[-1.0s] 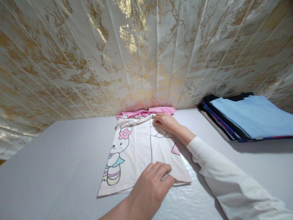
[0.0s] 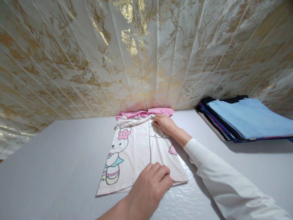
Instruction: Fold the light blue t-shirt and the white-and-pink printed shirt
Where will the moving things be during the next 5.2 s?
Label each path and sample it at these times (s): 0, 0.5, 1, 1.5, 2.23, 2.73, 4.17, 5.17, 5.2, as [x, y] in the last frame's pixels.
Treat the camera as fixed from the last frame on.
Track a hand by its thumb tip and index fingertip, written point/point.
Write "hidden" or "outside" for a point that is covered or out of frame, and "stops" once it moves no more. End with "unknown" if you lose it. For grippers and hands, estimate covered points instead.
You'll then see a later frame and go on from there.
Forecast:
white-and-pink printed shirt: [142, 147] [140, 151] [142, 149] [142, 151] [141, 151] [140, 151] [147, 184] [142, 146] [142, 146]
left hand: [172, 182]/[170, 186] [156, 183]/[159, 188] [150, 180]/[155, 184] [153, 188]/[156, 189] [112, 163]/[121, 153] [122, 158]/[124, 144] outside [117, 125]/[122, 127] [117, 123]/[122, 125]
right hand: [155, 123]/[154, 124] [157, 157]/[153, 143] [154, 158]/[153, 141] [155, 162]/[154, 142] [133, 185]/[126, 189] [133, 192]/[130, 198] outside/[162, 194] [124, 153]/[120, 153] [124, 150]/[121, 151]

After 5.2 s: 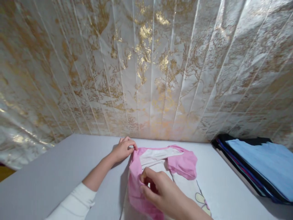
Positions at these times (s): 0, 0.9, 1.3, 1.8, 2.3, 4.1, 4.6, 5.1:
white-and-pink printed shirt: [160, 182] [162, 180] [164, 181] [163, 180] [163, 183] hidden [164, 219] [165, 215]
left hand: [133, 148]/[137, 150] [140, 135]/[139, 137] [143, 134]/[145, 133] [146, 141]/[147, 141] [147, 139]/[146, 135] unknown
right hand: [145, 186]/[141, 187] [179, 138]/[178, 138] [180, 141]/[178, 139] [156, 160]/[152, 164] [171, 151]/[165, 151] unknown

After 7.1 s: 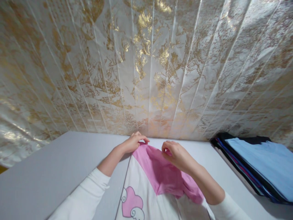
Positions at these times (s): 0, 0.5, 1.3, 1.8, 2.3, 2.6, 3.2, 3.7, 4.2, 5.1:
white-and-pink printed shirt: [161, 188] [161, 188] [161, 189] [161, 189] [161, 189] [161, 189] [162, 189] [162, 190] [162, 190] [172, 195]
left hand: [139, 145]/[149, 144] [139, 144]/[142, 147] [141, 142]/[142, 144] [140, 143]/[140, 145] [139, 143]/[138, 145] [139, 142]/[139, 144] [140, 142]/[141, 144] [141, 154]/[148, 147] [155, 192]/[149, 167] [155, 195]/[154, 188]
right hand: [165, 152]/[163, 154] [179, 146]/[178, 149] [168, 151]/[169, 152] [168, 153]/[168, 154] [170, 149]/[170, 151] [167, 155]/[166, 146] [171, 154]/[169, 148] [168, 164]/[166, 144] [177, 166]/[170, 152] [185, 187]/[179, 184]

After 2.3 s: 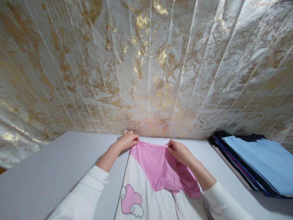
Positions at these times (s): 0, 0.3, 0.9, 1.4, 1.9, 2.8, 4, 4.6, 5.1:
white-and-pink printed shirt: [160, 186] [160, 186] [161, 186] [161, 187] [161, 187] [170, 191] [164, 187] stops
left hand: [138, 142]/[137, 144] [138, 141]/[138, 143] [139, 141]/[140, 143] [140, 153]/[147, 146] [154, 189]/[148, 165] [154, 191]/[153, 185] [158, 193]/[162, 176] [149, 166]/[150, 153] [137, 148]/[138, 140]
right hand: [169, 148]/[169, 149] [166, 153]/[165, 145] [169, 152]/[168, 146] [167, 162]/[164, 143] [175, 164]/[169, 150] [184, 183]/[178, 181] [172, 149]/[172, 150] [160, 160]/[157, 148] [150, 170]/[153, 153]

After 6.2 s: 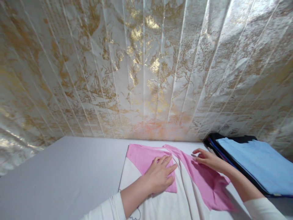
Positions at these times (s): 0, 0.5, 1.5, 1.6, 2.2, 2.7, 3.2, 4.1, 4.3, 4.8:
white-and-pink printed shirt: [164, 188] [164, 189] [158, 187] stops
left hand: [175, 178]/[178, 165] [176, 177]/[179, 167] [140, 153]/[144, 143] [142, 151]/[144, 147] [135, 160]/[139, 162] [138, 151]/[143, 152] [146, 162]/[146, 164] [138, 183]/[139, 186] [134, 188]/[137, 185] [133, 168]/[139, 162]
right hand: [192, 158]/[193, 158] [181, 145]/[185, 149] [176, 143]/[169, 143] [175, 145]/[168, 144] [172, 146]/[169, 148] [173, 147]/[170, 148] stops

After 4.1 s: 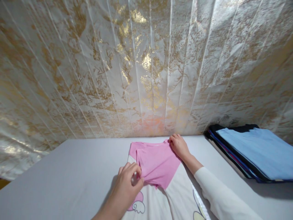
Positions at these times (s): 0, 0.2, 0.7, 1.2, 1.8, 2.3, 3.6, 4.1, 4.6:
left hand: [140, 178]/[140, 181] [137, 183]/[139, 180] [134, 165]/[140, 158] [136, 149]/[138, 151] [137, 151]/[139, 153] [134, 147]/[137, 149] [136, 172]/[138, 177] [142, 183]/[145, 183] [148, 167]/[151, 156]
right hand: [172, 141]/[170, 143] [172, 142]/[169, 143] [171, 143]/[169, 144] [171, 143]/[169, 144] [171, 143]/[170, 144] [172, 142]/[171, 142] [173, 142]/[171, 142] [159, 189]/[154, 165] [157, 196]/[149, 173]

